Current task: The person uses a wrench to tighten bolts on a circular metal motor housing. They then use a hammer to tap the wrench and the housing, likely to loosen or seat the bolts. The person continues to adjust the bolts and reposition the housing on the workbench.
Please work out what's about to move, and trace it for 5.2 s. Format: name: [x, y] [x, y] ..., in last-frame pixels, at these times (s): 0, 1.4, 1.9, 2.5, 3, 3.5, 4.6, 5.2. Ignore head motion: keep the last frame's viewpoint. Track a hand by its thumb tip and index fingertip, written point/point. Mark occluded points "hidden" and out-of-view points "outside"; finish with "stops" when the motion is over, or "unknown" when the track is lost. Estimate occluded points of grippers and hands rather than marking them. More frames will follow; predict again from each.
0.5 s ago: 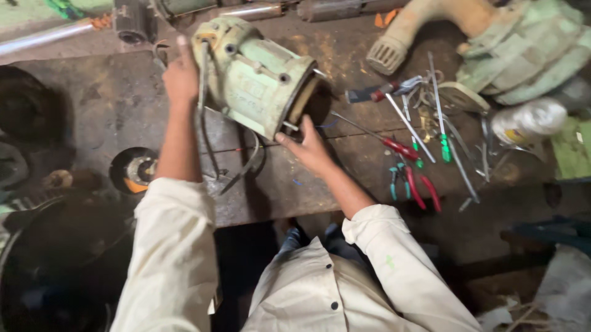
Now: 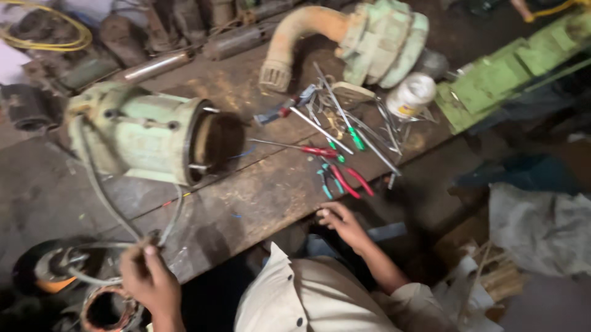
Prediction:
white thread spool: [411, 96] [504, 134] [525, 152] [464, 150] stops
T-handle socket wrench: [403, 148] [403, 148] [403, 148] [403, 148] [403, 148] [398, 148] [251, 146] [251, 146]
teal-handled cutters: [329, 179] [329, 179] [329, 179] [329, 179] [323, 170] [311, 183] [324, 168] [324, 168]
long green-handled screwdriver: [354, 136] [354, 136] [354, 136] [354, 136] [329, 136] [324, 133] stops
bare metal pliers: [388, 129] [388, 129] [388, 129] [377, 113] [346, 114] [349, 123] stops
steel spanner: [369, 132] [369, 132] [369, 132] [360, 125] [357, 135] [354, 145] stops
left hand: [149, 243]/[151, 238] [332, 178]/[327, 163] [325, 186]/[319, 172] [336, 192]/[327, 178] [361, 190]/[357, 166] [361, 185]/[358, 170] [344, 188]/[336, 176] [351, 73]/[339, 67]
right hand: [325, 211]/[321, 204] [519, 142]/[539, 138] [554, 142]/[567, 146] [375, 153]/[385, 125] [341, 150]/[345, 123] [389, 168]/[400, 152] [386, 135]/[385, 124] [434, 74]/[453, 48]

